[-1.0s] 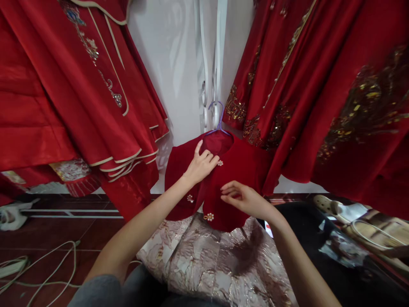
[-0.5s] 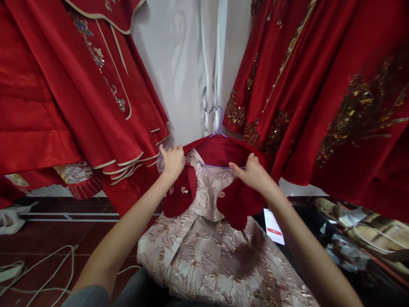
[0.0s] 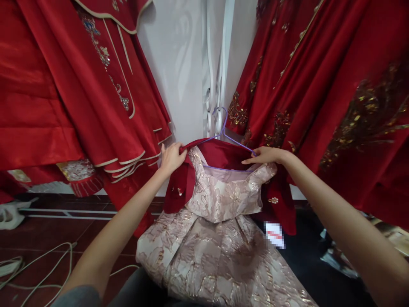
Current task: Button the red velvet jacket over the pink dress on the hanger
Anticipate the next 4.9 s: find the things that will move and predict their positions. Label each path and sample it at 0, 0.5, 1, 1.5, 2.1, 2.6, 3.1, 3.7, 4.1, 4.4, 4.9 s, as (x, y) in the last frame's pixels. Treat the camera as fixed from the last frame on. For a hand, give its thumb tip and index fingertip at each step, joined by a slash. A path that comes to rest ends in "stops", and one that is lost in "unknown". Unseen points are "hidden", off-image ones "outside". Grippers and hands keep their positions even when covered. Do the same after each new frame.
red velvet jacket: (220, 160) (171, 185) (169, 223) stops
pink brocade dress: (220, 232) (225, 231) (226, 231) (225, 231) (223, 231) (221, 235) (220, 246) stops
left hand: (186, 150)/(185, 149) (167, 165)/(161, 164) (188, 155)/(187, 150) (187, 154)/(186, 151) (182, 154)/(178, 155) (171, 161)/(165, 167) (200, 174)/(194, 177) (222, 186)/(218, 190) (222, 186)/(220, 189) stops
right hand: (243, 163)/(254, 162) (248, 151)/(246, 156) (250, 152)/(249, 149) (267, 157)/(262, 146) (259, 159)/(256, 154) (278, 169)/(276, 169) (271, 198)/(274, 201) (291, 173)/(290, 172) (292, 169)/(291, 167) (296, 171)/(296, 170) (299, 171)/(299, 170)

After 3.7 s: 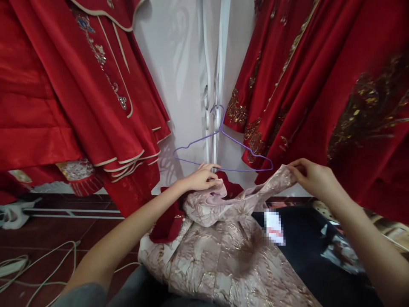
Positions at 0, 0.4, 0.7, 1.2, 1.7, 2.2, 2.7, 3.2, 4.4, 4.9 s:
red velvet jacket: (167, 222) (167, 222) (167, 222) (167, 222) (167, 222) (167, 222) (167, 222) (167, 222) (203, 152) (207, 154)
pink brocade dress: (219, 243) (220, 242) (220, 242) (219, 242) (220, 243) (219, 237) (217, 234) (219, 232) (216, 231) (215, 230)
left hand: (220, 184)/(217, 188) (221, 184)/(218, 186) (220, 183)/(218, 186) (220, 183)/(220, 185) (222, 183)/(220, 186) (200, 158)/(202, 160) (170, 166)/(170, 165) (187, 150)/(190, 148) (196, 134)/(198, 131) (199, 134)/(201, 129)
right hand: (290, 170)/(289, 169) (291, 165)/(291, 164) (296, 168)/(296, 167) (298, 168)/(299, 167) (287, 159)/(287, 157) (252, 148)/(251, 148) (254, 147)/(253, 147) (253, 147)/(252, 148) (250, 146)/(253, 152) (231, 135)/(226, 153)

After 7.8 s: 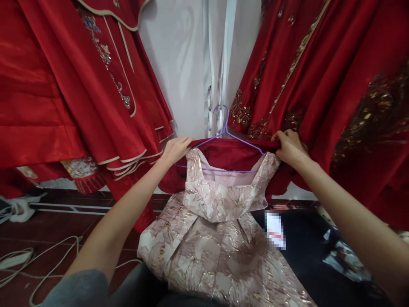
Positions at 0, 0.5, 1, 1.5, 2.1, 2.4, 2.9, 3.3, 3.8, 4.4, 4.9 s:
red velvet jacket: (225, 157) (226, 160) (222, 161) (222, 181) stops
left hand: (192, 147)/(193, 143) (178, 150)/(181, 142) (193, 148)/(191, 145) (212, 173)/(213, 160) (215, 169)/(217, 167) (218, 169)/(219, 166) (217, 169)/(219, 167) (217, 169)/(221, 166) (215, 168)/(219, 165) (218, 165)/(219, 166) (219, 169)/(222, 167)
right hand: (280, 148)/(272, 141) (293, 150)/(287, 147) (248, 177)/(246, 176) (227, 186)/(231, 177) (224, 176)/(227, 176) (227, 172)/(227, 176) stops

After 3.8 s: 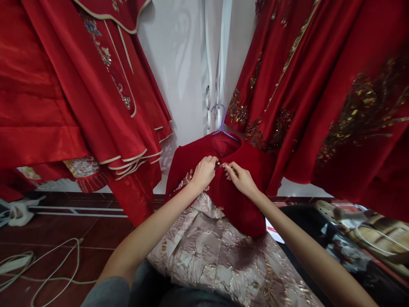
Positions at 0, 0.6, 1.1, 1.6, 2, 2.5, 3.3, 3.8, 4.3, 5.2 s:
red velvet jacket: (220, 181) (221, 179) (221, 179) (221, 180) (221, 180) (221, 181) (221, 176) (215, 171) (218, 172) (220, 169)
left hand: (214, 166)/(218, 163) (217, 163)/(218, 163) (218, 166)/(221, 165) (221, 166)/(223, 165) (220, 166)/(223, 164) (218, 166)/(221, 163) (213, 187)/(218, 178) (218, 185)/(217, 190) (210, 179)/(212, 185) (197, 168)/(197, 169)
right hand: (226, 168)/(226, 171) (225, 166)/(225, 170) (226, 166)/(225, 170) (223, 166)/(225, 170) (223, 165)/(226, 169) (223, 169)/(225, 170) (232, 189)/(235, 185) (225, 191)/(225, 189) (213, 188)/(218, 187) (203, 170)/(202, 168)

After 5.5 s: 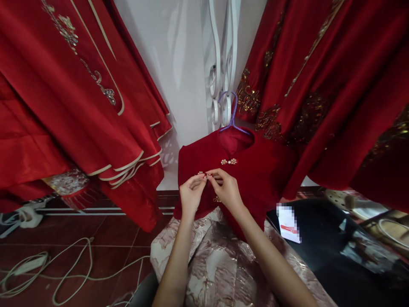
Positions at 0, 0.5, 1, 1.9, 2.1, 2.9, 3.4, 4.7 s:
left hand: (206, 180)/(204, 175) (204, 181)/(204, 178) (206, 209)/(203, 204) (227, 206)/(225, 201) (221, 202)/(216, 195) (220, 204)/(218, 202) (221, 202)/(219, 201) (222, 203)/(222, 204)
right hand: (210, 177)/(206, 176) (211, 177)/(207, 175) (226, 202)/(226, 198) (254, 204)/(252, 195) (238, 205)/(233, 201) (227, 204)/(219, 202) (228, 201)/(219, 194) (228, 198)/(222, 196)

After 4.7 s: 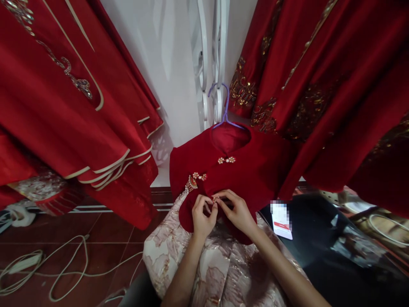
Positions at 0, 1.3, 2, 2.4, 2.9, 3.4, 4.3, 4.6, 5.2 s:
left hand: (213, 204)/(213, 205) (212, 207)/(213, 203) (195, 201)/(195, 200) (211, 210)/(213, 206) (215, 211)/(211, 210) (200, 180)/(201, 179) (226, 168)/(227, 162) (228, 168)/(232, 168) (215, 161)/(220, 154)
right hand: (219, 199)/(213, 198) (220, 202)/(221, 203) (226, 200)/(229, 198) (218, 208)/(217, 204) (218, 209)/(216, 205) (229, 212)/(228, 209) (243, 228)/(238, 224) (243, 225)/(239, 220) (233, 174)/(232, 160)

